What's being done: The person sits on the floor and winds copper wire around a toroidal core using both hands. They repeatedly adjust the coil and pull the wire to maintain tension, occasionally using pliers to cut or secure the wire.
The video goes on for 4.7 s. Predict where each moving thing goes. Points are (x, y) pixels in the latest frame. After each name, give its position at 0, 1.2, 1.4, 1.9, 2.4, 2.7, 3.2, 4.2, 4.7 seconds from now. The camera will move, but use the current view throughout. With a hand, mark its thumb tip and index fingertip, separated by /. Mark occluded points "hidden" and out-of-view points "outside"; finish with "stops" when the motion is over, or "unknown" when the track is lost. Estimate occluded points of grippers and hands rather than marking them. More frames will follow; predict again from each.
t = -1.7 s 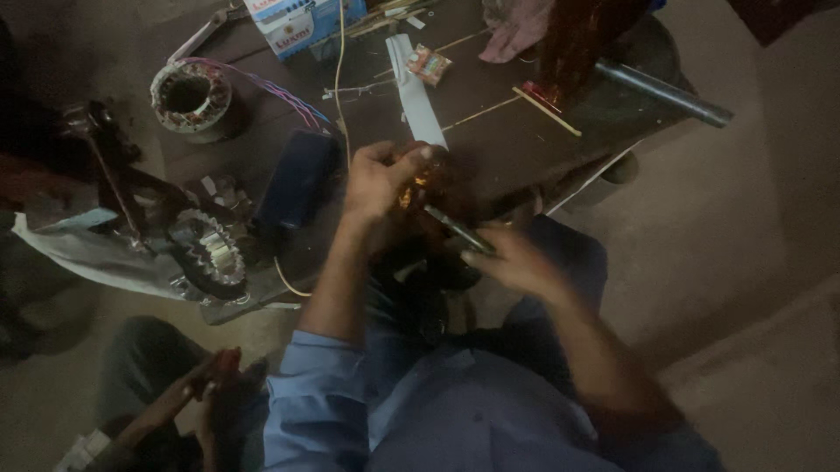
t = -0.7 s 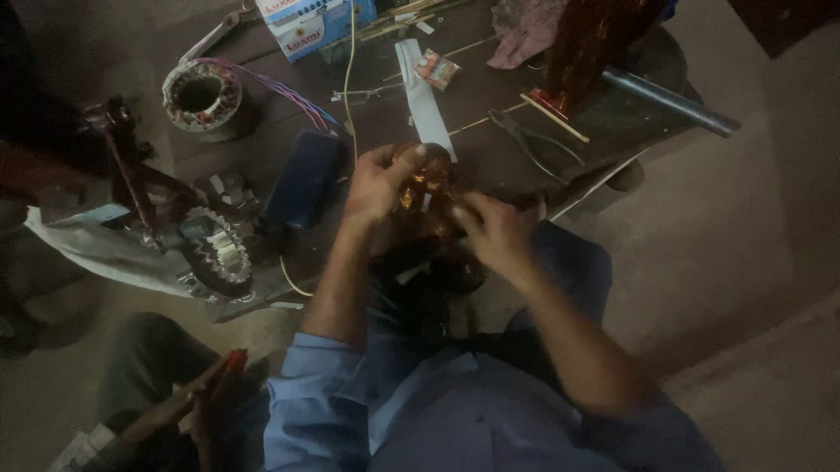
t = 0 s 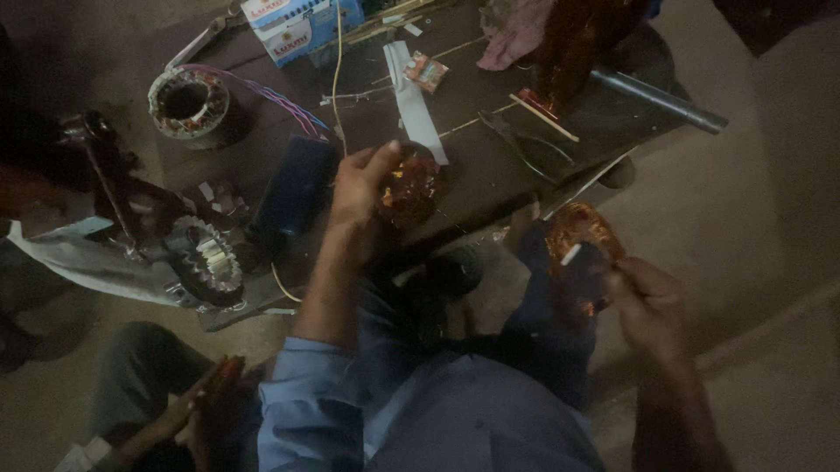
copper wire coil: (583, 260) (501, 253) (465, 234) (525, 242) (578, 243) (564, 245) (600, 240) (588, 239) (554, 230)
left hand: (395, 145)/(405, 154) (419, 158)/(416, 163) (414, 158)/(404, 161) (386, 146)/(380, 156) (385, 141)/(393, 165) (384, 160)/(381, 149) (428, 208)/(439, 200) (440, 274)/(441, 269) (375, 255)/(386, 260)
right hand: (612, 276)/(599, 274) (514, 225)/(471, 217) (497, 202)/(452, 201) (557, 219)/(512, 216) (605, 246)/(555, 254) (603, 232)/(550, 243) (623, 238)/(586, 234) (613, 234)/(569, 248) (599, 236)/(560, 216)

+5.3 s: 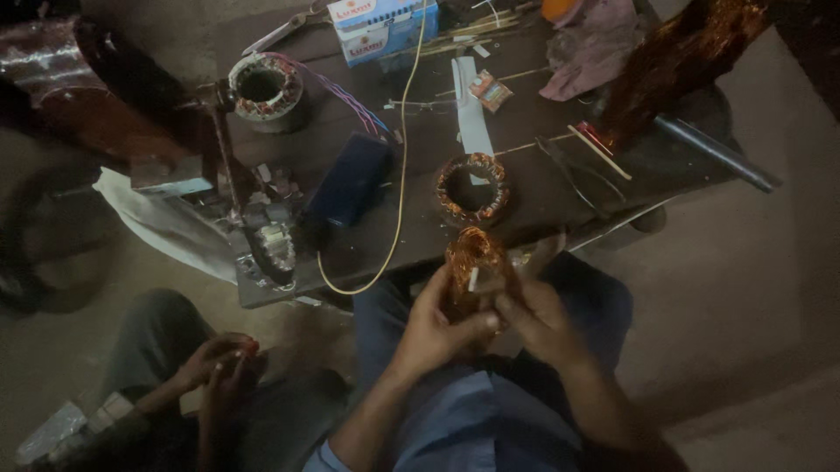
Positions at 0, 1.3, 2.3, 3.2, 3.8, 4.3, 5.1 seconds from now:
copper wire coil: (476, 278) (472, 294) (463, 312) (469, 323) (463, 331) (461, 321) (472, 333)
left hand: (493, 324)/(477, 267) (467, 316)/(465, 290) (447, 301)/(445, 288) (446, 309)/(459, 304) (445, 312)/(455, 331) (425, 300)/(434, 321) (447, 310)/(458, 304)
right hand: (504, 302)/(484, 295) (489, 293)/(476, 251) (501, 318)/(482, 291) (492, 304)/(485, 291) (485, 316)/(475, 302) (499, 306)/(489, 301) (485, 310)/(482, 297)

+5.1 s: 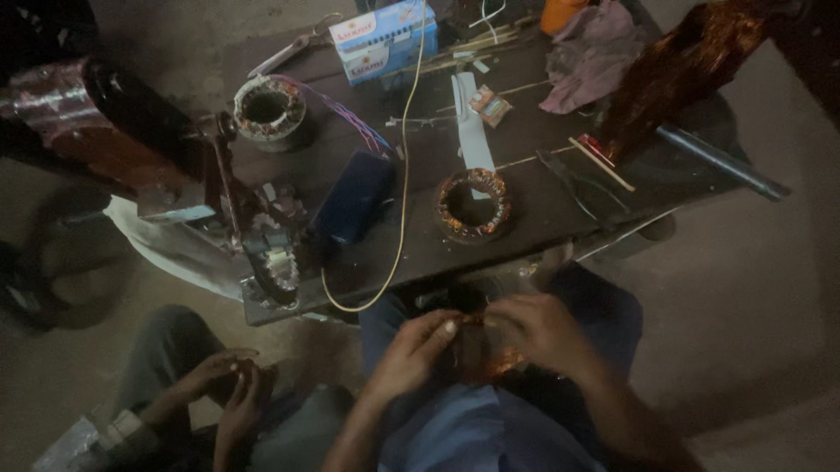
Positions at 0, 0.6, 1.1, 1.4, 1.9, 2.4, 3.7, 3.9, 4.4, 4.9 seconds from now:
copper wire coil: (478, 347) (478, 352) (478, 349) (485, 346) (472, 337) (475, 346) (467, 336) (475, 343) (476, 320) (496, 309)
left hand: (452, 324)/(464, 318) (459, 327)/(464, 344) (442, 312)/(454, 332) (432, 308)/(444, 329) (418, 301)/(433, 322) (428, 310)/(442, 330) (456, 342)/(439, 290) (461, 331)/(457, 293) (440, 318)/(442, 294) outside
right hand: (491, 323)/(487, 310) (484, 332)/(484, 326) (495, 317)/(490, 306) (504, 301)/(499, 292) (498, 316)/(497, 275) (476, 316)/(468, 299) (483, 335)/(470, 316) (467, 338)/(465, 313) (509, 304)/(505, 280) (532, 290)/(526, 270)

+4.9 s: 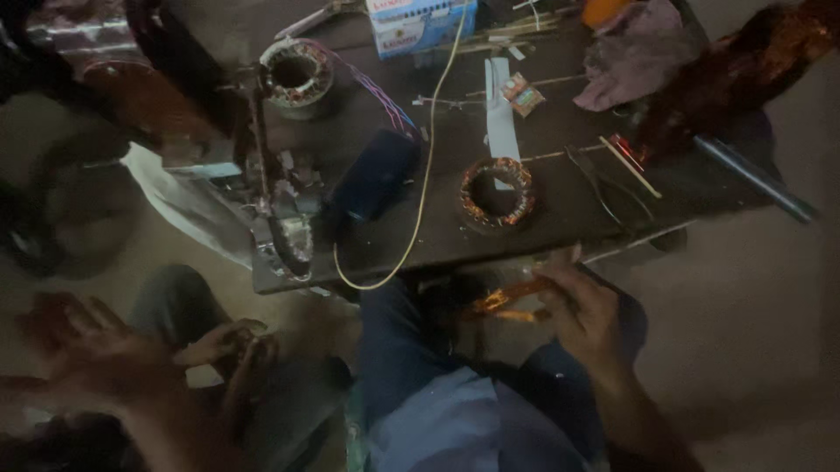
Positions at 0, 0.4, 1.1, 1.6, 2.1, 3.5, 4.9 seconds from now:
copper wire coil: (505, 303) (501, 302) (494, 305) (491, 314) (437, 296) (479, 333) (503, 305)
left hand: outside (21, 378)/(35, 283) (268, 379)/(222, 333) (470, 320)/(474, 314) (396, 312)/(407, 318) (465, 333)/(473, 339) (450, 300)/(462, 304)
right hand: (544, 288)/(540, 266) (550, 286)/(544, 264) (533, 293)/(527, 270) (513, 313)/(513, 278) (536, 380)/(530, 367) (492, 347)/(488, 307) (550, 278)/(544, 263)

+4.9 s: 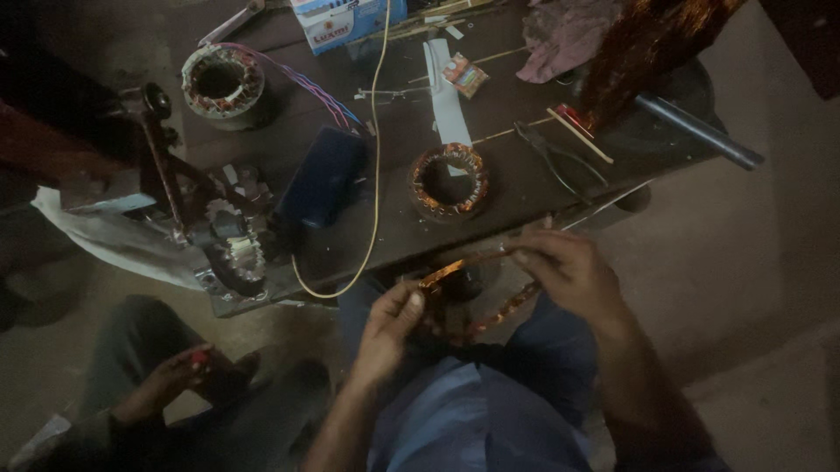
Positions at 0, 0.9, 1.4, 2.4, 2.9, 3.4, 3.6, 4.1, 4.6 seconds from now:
copper wire coil: (475, 291) (471, 301) (470, 307) (470, 287) (469, 310) (466, 307) (463, 319) (467, 305) (468, 312)
left hand: (422, 294)/(435, 296) (421, 281)/(434, 290) (458, 299)/(460, 283) (404, 283)/(436, 300) (434, 287)/(448, 309) (440, 284)/(444, 280) (434, 286)/(442, 287) (400, 292)/(414, 306) (398, 289)/(414, 301)
right hand: (517, 257)/(509, 243) (512, 280)/(538, 211) (484, 287)/(471, 246) (499, 268)/(506, 227) (464, 280)/(451, 258) (471, 276)/(468, 263) (466, 290)/(461, 269) (505, 273)/(493, 255) (628, 330)/(567, 304)

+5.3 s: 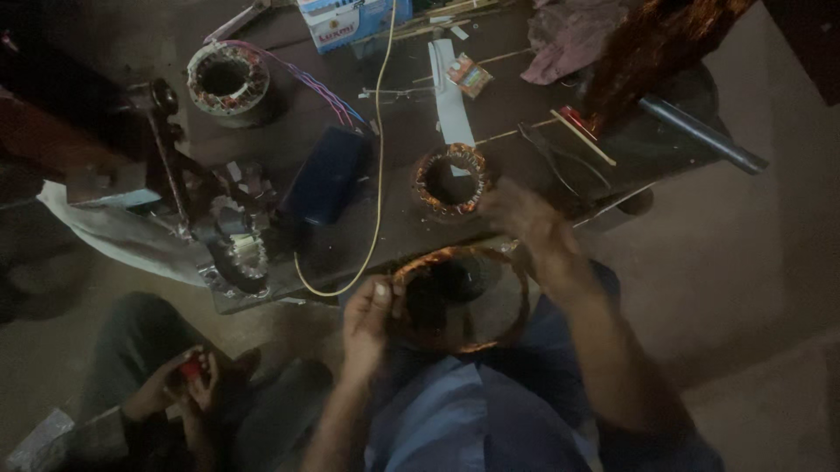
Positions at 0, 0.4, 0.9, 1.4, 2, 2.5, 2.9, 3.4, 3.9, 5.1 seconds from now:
copper wire coil: (461, 299) (449, 281) (453, 274) (472, 293) (466, 305) (466, 298) (449, 293) (441, 289) (427, 302) (423, 312)
left hand: (382, 282)/(402, 291) (364, 273)/(384, 286) (376, 276)/(396, 285) (425, 295)/(435, 291) (418, 287)/(424, 305) (412, 280)/(425, 294) (386, 278)/(403, 289) (374, 277)/(392, 288) (364, 292)/(380, 301) (376, 312)/(391, 292)
right hand: (548, 221)/(500, 183) (601, 245)/(554, 209) (519, 296)/(502, 281) (522, 275)/(507, 258) (502, 273)/(492, 212) (480, 227)/(464, 147) (506, 196)/(511, 144) (548, 243)/(521, 217) (511, 300)/(479, 264) (464, 287)/(458, 275)

